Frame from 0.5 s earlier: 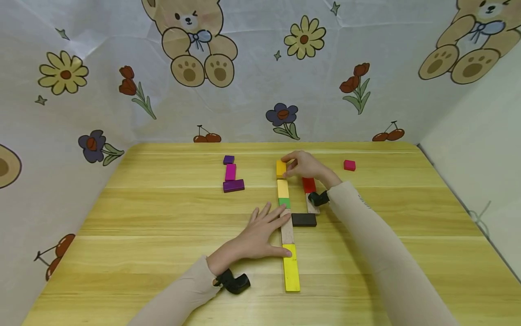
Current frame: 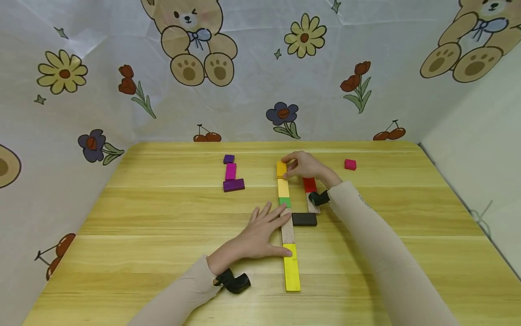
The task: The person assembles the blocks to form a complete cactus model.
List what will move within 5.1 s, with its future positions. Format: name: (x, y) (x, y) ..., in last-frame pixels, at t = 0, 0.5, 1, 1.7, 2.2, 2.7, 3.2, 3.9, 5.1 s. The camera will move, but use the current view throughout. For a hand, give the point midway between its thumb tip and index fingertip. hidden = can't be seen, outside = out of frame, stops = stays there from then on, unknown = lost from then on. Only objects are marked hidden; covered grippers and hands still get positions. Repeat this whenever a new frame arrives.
small pink-red square block: (350, 164) (350, 164) (350, 164) (350, 164) (351, 165) (351, 166) (344, 169) (341, 166) (281, 153)
right hand: (286, 169) (287, 171) (292, 164) (357, 153) (356, 162) (355, 165) (351, 169) (348, 164) (289, 152)

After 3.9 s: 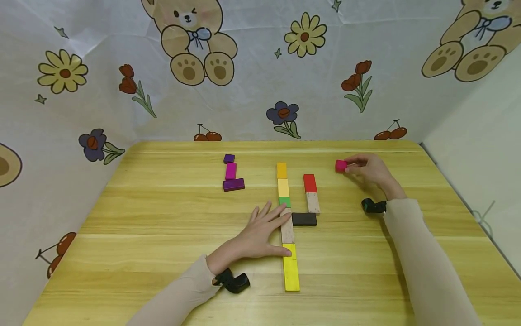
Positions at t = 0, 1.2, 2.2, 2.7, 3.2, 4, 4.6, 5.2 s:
small pink-red square block: (341, 166) (281, 153) (280, 159) stops
right hand: (348, 164) (289, 152) (288, 158) (299, 154) (315, 188) (314, 202) unknown

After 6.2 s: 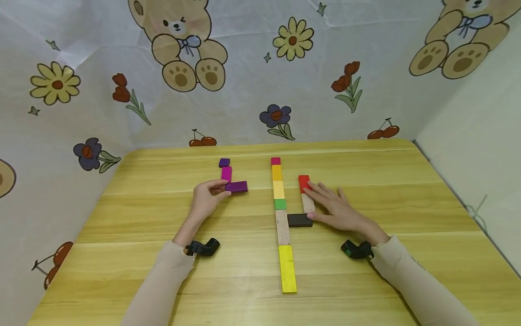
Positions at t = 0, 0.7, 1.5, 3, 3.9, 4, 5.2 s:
long purple block: (236, 187) (260, 191) stops
magenta rectangular block: (226, 174) (226, 174) (226, 174) (229, 175) (251, 172) (253, 174) (254, 179)
left hand: (232, 187) (256, 190) (259, 192) (228, 175) (250, 171) (252, 174) (252, 179)

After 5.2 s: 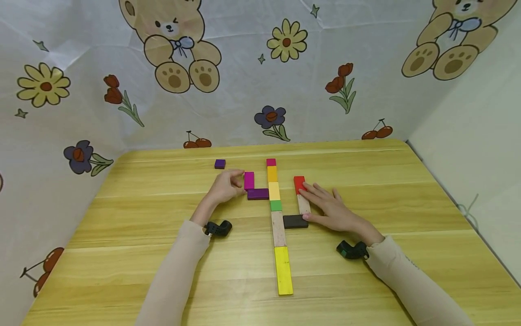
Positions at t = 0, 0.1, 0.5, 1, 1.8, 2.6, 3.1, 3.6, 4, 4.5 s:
small dark violet square block: (220, 164) (220, 164) (220, 164) (220, 164) (220, 163) (231, 161) (245, 166) stops
left hand: (247, 181) (245, 179) (221, 162) (222, 162) (222, 164) (231, 161) (245, 165) stops

